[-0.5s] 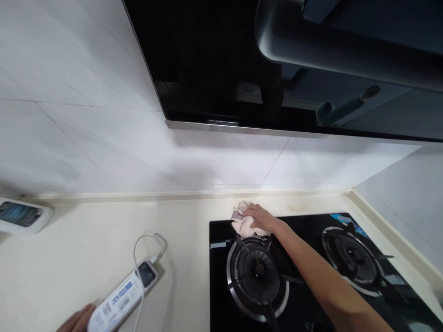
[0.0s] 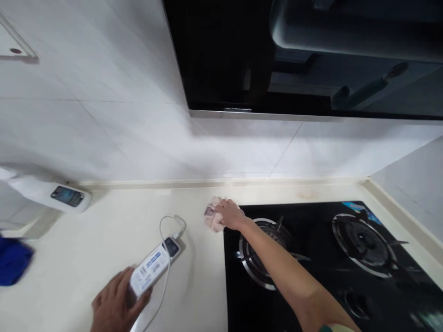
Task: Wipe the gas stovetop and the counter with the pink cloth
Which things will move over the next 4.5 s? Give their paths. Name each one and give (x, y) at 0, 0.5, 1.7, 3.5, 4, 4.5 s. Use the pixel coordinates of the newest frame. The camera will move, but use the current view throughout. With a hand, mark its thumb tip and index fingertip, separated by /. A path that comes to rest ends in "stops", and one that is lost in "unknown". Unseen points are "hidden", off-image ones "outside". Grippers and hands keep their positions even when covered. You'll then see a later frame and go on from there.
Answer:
pink cloth: (219, 214) (209, 261) outside outside outside (263, 323)
left hand: (141, 288)/(134, 270) (143, 287)/(135, 268) outside/(228, 310) outside outside (217, 302)/(213, 286)
right hand: (220, 222)/(214, 212) (208, 282)/(207, 258) outside outside unknown

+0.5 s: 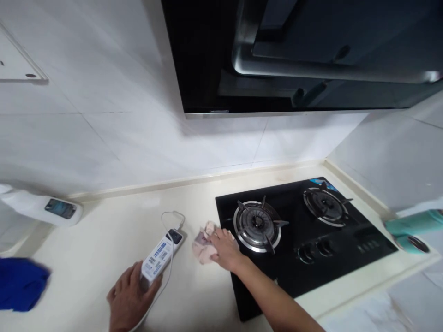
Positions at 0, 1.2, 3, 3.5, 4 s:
pink cloth: (210, 243) (307, 321) outside (290, 299) (259, 277)
left hand: (153, 276)/(143, 263) (232, 292)/(231, 274) (258, 331)/(259, 299) (259, 283)/(263, 285) (222, 268)/(216, 262)
right hand: (212, 259)/(208, 241) outside/(324, 319) outside/(367, 322) unknown

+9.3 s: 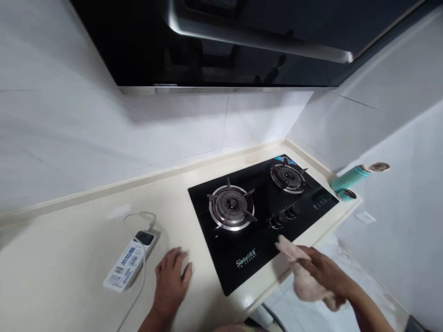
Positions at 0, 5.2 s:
left hand: (187, 264)/(187, 255) (206, 248)/(204, 238)

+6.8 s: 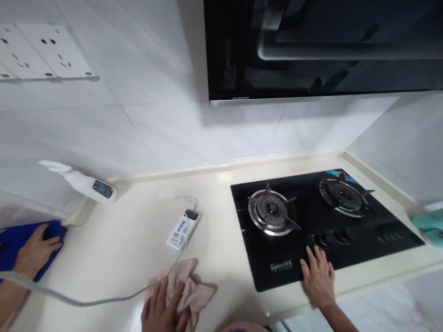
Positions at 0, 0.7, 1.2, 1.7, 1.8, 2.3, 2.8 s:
pink cloth: (181, 293) (258, 258) (194, 306) (188, 304) (217, 301) (260, 295) (253, 292)
left hand: (179, 305)/(183, 282) (259, 265)/(262, 252) (189, 322)/(199, 303) outside/(201, 317) (216, 320)/(230, 314) (260, 321)/(264, 304) (204, 271)/(206, 257)
right hand: (304, 262)/(307, 248) (305, 261)/(308, 249) (304, 261)/(308, 249) (305, 260)/(308, 249) (305, 260)/(308, 249) (305, 260)/(307, 249) (237, 307)/(237, 284)

